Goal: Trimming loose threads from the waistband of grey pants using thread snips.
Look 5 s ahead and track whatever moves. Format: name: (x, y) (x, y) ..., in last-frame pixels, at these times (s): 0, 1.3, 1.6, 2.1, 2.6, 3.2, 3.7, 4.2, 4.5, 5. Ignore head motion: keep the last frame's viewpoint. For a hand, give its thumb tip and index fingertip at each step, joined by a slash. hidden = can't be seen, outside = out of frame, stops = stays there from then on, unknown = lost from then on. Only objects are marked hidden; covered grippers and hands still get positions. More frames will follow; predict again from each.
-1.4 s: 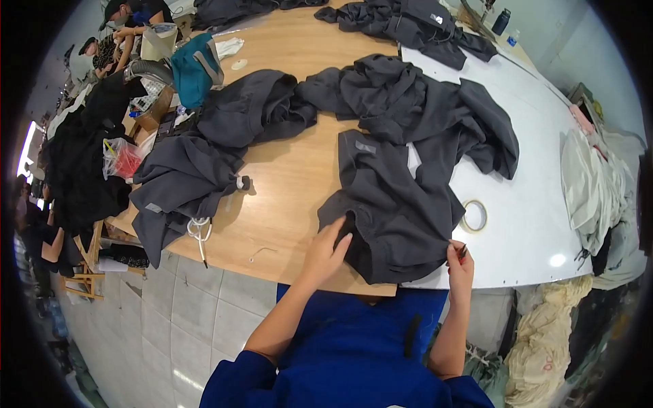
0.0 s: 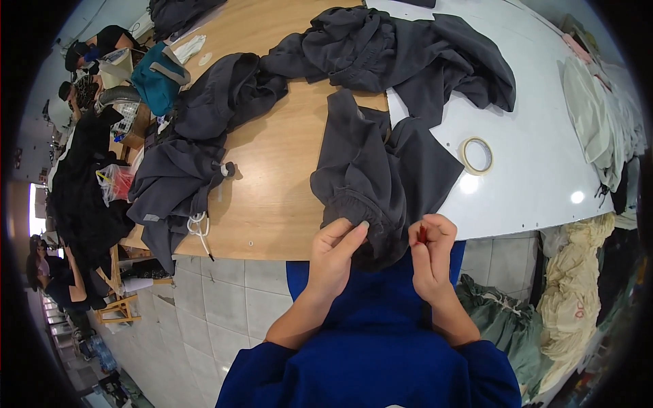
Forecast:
grey pants: (380, 184) (383, 180) (380, 180) (381, 182) (383, 184) (387, 186) (368, 186) (360, 194) (360, 202) (365, 208)
red thread snips: (421, 234) (426, 236) (423, 216) (412, 228) (430, 227) (465, 217) (389, 250) (376, 226) (404, 225) (406, 242)
left hand: (363, 225)/(370, 221) (363, 256)/(380, 215) (331, 207)/(346, 184) (361, 226)/(360, 201) (359, 228)/(359, 201) (389, 240)/(382, 229) (286, 210)/(315, 192) (312, 247)/(329, 207) (294, 227)/(324, 203) (293, 229)/(326, 203)
right hand: (404, 247)/(420, 216) (394, 239)/(401, 221) (415, 226)/(415, 205) (399, 236)/(407, 212) (407, 234)/(416, 209) (446, 204)/(441, 202) (366, 244)/(360, 228) (360, 226)/(349, 207) (381, 221)/(375, 218) (395, 244)/(393, 218)

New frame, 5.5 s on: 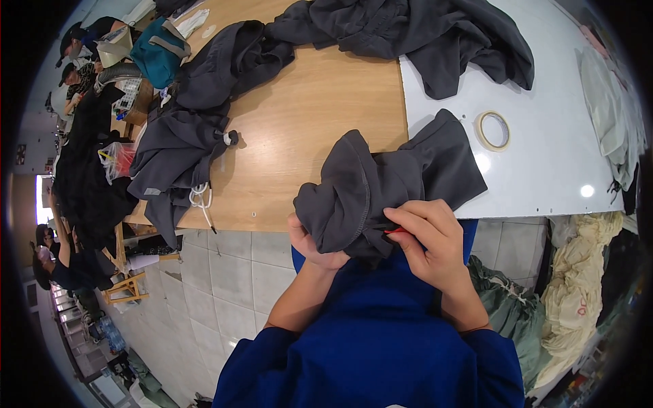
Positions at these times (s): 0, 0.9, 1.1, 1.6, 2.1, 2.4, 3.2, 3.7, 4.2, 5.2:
right hand: (393, 233)/(390, 212) (393, 233)/(392, 210) (396, 230)/(393, 211) (402, 235)/(399, 216) (400, 235)/(398, 216) (398, 235)/(396, 217) (398, 234)/(395, 217) (402, 236)/(398, 216) (400, 231)/(395, 213) (377, 225)/(384, 217)

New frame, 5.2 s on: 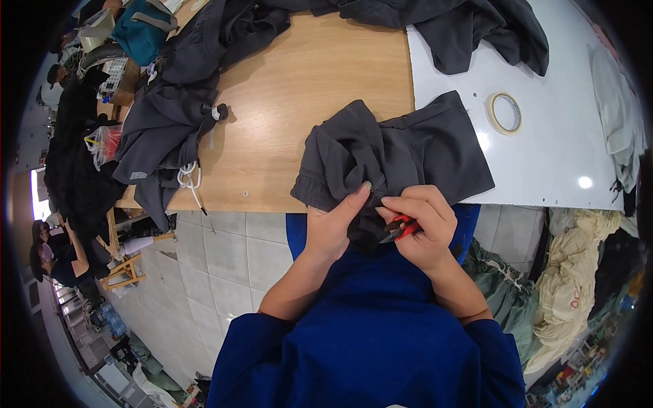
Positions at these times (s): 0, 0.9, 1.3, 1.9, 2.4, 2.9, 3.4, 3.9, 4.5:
grey pants: (383, 163) (384, 165) (384, 163) (385, 166) (385, 168) (386, 167) (364, 153) (362, 149) (377, 144)
red thread snips: (401, 227) (444, 201) (413, 209) (413, 214) (410, 211) (433, 211) (505, 184) (458, 171) (433, 188)
left hand: (364, 192)/(355, 161) (374, 205)/(353, 159) (379, 206)/(361, 165) (379, 203)/(361, 163) (380, 211)/(360, 162) (378, 203)/(362, 166) (252, 145)/(280, 122) (274, 157)/(294, 139) (358, 167)/(356, 147)
right hand: (382, 209)/(390, 201) (424, 208)/(432, 181) (412, 220)/(418, 193) (412, 223)/(418, 199) (409, 220)/(415, 197) (408, 218)/(421, 186) (503, 165)/(493, 142) (443, 173)/(443, 142) (414, 190)/(415, 167)

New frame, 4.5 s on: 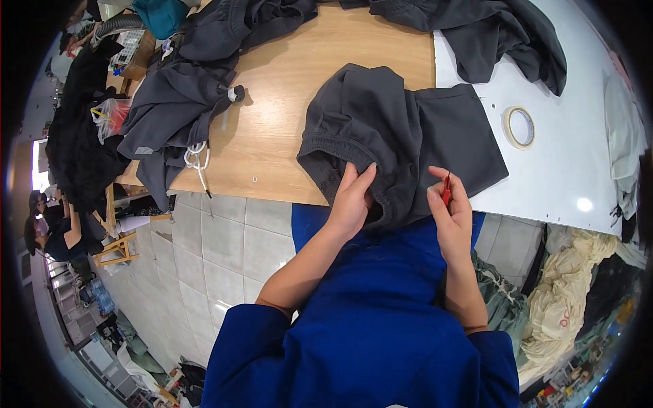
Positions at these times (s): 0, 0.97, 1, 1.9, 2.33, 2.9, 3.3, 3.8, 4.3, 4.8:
grey pants: (393, 143) (395, 150) (396, 151) (405, 144) (405, 144) (407, 143) (406, 143) (404, 144) (405, 144) (370, 130)
red thread snips: (446, 192) (457, 193) (459, 194) (439, 208) (435, 206) (432, 207) (430, 199) (433, 198) (428, 200) (472, 190)
left hand: (373, 164)/(371, 144) (384, 210)/(382, 212) (379, 202)/(384, 204) (386, 191)/(393, 165) (391, 196)/(396, 166) (386, 189)/(395, 162) (389, 195)/(399, 163) (389, 197)/(398, 163) (389, 197)/(399, 161) (279, 138)/(283, 118)
right hand: (427, 192)/(429, 170) (460, 192)/(456, 172) (462, 193)/(458, 173) (430, 213)/(440, 191) (432, 213)/(443, 193) (425, 214)/(435, 189) (428, 209)/(440, 188) (429, 208)/(442, 187) (427, 210)/(437, 189) (465, 191)/(471, 167)

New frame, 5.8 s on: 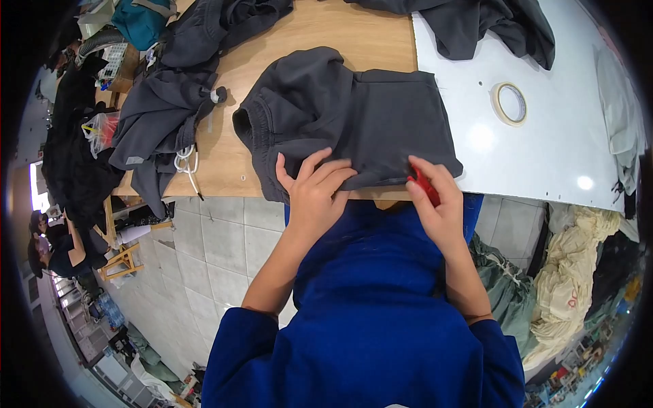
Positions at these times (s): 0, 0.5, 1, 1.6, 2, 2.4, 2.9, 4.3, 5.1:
grey pants: (347, 122) (355, 135) (356, 134) (329, 149) (352, 145) (370, 148) (372, 149) (340, 140) (350, 142)
red thread snips: (422, 184) (396, 197) (435, 190) (472, 178) (377, 184) (386, 184) (393, 188) (404, 181) (383, 184)
left hand: (348, 188)/(350, 176) (369, 190)/(369, 183) (367, 187)/(366, 179) (240, 119)/(271, 104) (292, 141)/(329, 120) (311, 146)/(350, 128) (319, 146)/(358, 134) (288, 159)/(283, 148) (335, 169)/(330, 169)
right hand: (409, 185)/(413, 160) (391, 199)/(392, 177) (420, 187)/(424, 162) (473, 178)/(475, 153) (378, 194)/(374, 166) (387, 193)/(377, 171) (394, 197)/(380, 179) (397, 186)/(390, 163) (391, 191)/(386, 171)

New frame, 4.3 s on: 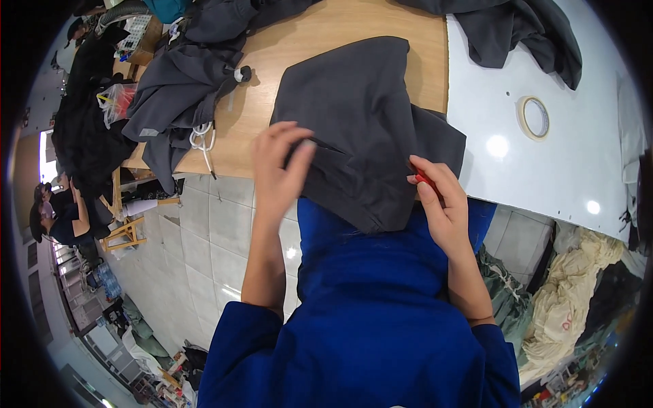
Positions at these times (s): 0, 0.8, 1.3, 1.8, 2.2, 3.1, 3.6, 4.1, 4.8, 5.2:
grey pants: (362, 133) (372, 136) (374, 136) (373, 133) (368, 135) (382, 121) (385, 119) stops
red thread snips: (423, 181) (402, 182) (402, 182) (435, 177) (443, 168) (449, 210) (453, 201) (453, 196) (448, 197) (445, 198)
left hand: (307, 147)/(303, 135) (354, 161)/(350, 161) (358, 161)/(354, 161) (331, 131)/(330, 128) (366, 231)/(363, 252) (395, 172)/(417, 178) (389, 176)/(403, 162) (395, 177)/(404, 157) (396, 181)/(405, 159) (399, 185)/(409, 164)
right hand: (416, 185)/(411, 161) (409, 189)/(407, 169) (407, 190)/(408, 170) (426, 178)/(431, 155) (436, 169)/(440, 147) (432, 210)/(449, 178) (435, 205)/(453, 171) (435, 202)/(449, 165) (438, 206)/(453, 180) (437, 207)/(449, 180)

